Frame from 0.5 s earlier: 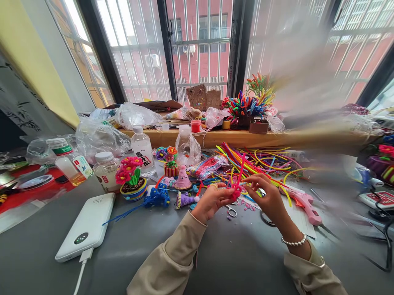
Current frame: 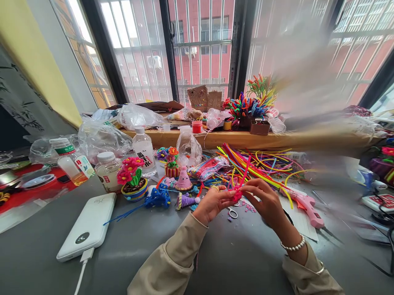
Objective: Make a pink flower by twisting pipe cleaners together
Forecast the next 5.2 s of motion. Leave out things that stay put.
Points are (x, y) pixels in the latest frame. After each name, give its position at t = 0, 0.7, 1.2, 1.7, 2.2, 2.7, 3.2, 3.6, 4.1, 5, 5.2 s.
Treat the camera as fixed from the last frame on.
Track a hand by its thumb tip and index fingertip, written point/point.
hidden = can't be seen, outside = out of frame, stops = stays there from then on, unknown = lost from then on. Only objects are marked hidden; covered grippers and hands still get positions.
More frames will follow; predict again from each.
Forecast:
left hand: (236, 192)/(227, 188) (236, 191)/(223, 185) (237, 191)/(222, 185) (240, 197)/(225, 188) (244, 203)/(230, 192) (238, 194)/(222, 187) (240, 196)/(224, 188) (236, 192)/(224, 186) stops
right hand: (245, 193)/(238, 190) (243, 193)/(240, 191) (244, 190)/(241, 191) (240, 192)/(242, 198) (237, 195)/(242, 202) (238, 188)/(237, 192) (238, 191)/(238, 196) (243, 192)/(238, 189) (242, 194)/(238, 193) (241, 191)/(244, 198) (241, 191)/(243, 198)

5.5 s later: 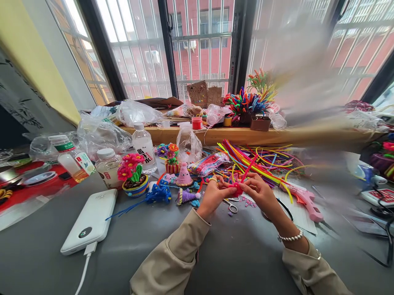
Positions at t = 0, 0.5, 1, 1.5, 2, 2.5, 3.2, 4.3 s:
left hand: (239, 188)/(223, 182) (239, 190)/(227, 183) (238, 186)/(223, 181) (237, 188)/(224, 181) (233, 183)/(221, 177) (234, 183)/(221, 176) (235, 184)/(223, 179) (237, 185)/(228, 182)

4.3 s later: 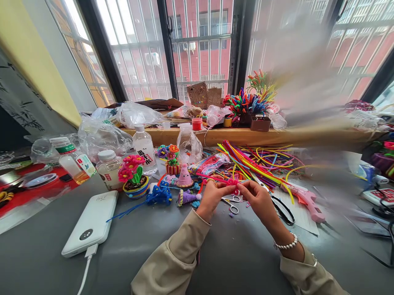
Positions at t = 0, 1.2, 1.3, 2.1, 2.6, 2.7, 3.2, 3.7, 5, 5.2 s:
left hand: (237, 186)/(229, 183) (239, 191)/(226, 183) (239, 190)/(225, 182) (236, 186)/(225, 180) (235, 184)/(222, 178) stops

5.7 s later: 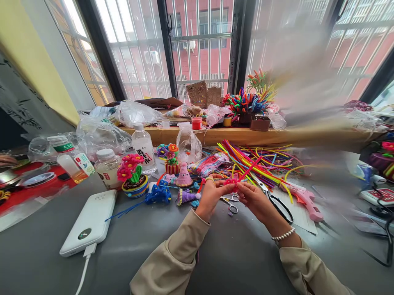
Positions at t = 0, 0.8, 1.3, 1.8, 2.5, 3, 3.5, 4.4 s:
right hand: (238, 185)/(236, 189) (238, 187)/(236, 192) (237, 187)/(235, 190) (238, 186)/(235, 188) (242, 183)/(240, 183) (243, 183)/(238, 185) (233, 193)/(234, 198) (233, 192)/(234, 198)

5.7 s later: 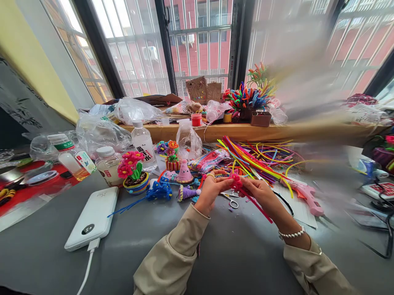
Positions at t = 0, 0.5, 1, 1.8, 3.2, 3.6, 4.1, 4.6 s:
left hand: (235, 179)/(225, 173) (237, 182)/(227, 175) (237, 181)/(221, 175) (238, 183)/(225, 173) (241, 184)/(225, 176) (233, 178)/(222, 169) stops
right hand: (240, 179)/(236, 190) (241, 180)/(240, 183) (241, 179)/(242, 187) (241, 180)/(241, 186) (240, 182)/(239, 183) (240, 180)/(238, 182) (236, 183)/(236, 185) (237, 183)/(236, 188)

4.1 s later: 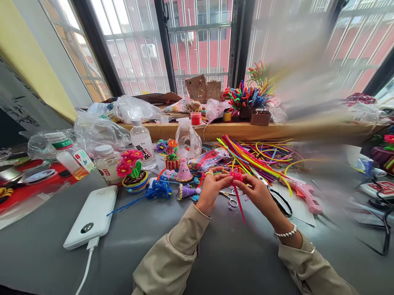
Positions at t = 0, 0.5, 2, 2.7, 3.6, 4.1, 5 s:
right hand: (236, 181)/(235, 184) (236, 182)/(235, 187) (240, 180)/(237, 183) (240, 179)/(237, 183) (237, 181)/(235, 186) (241, 178)/(238, 182) (236, 188)/(238, 194)

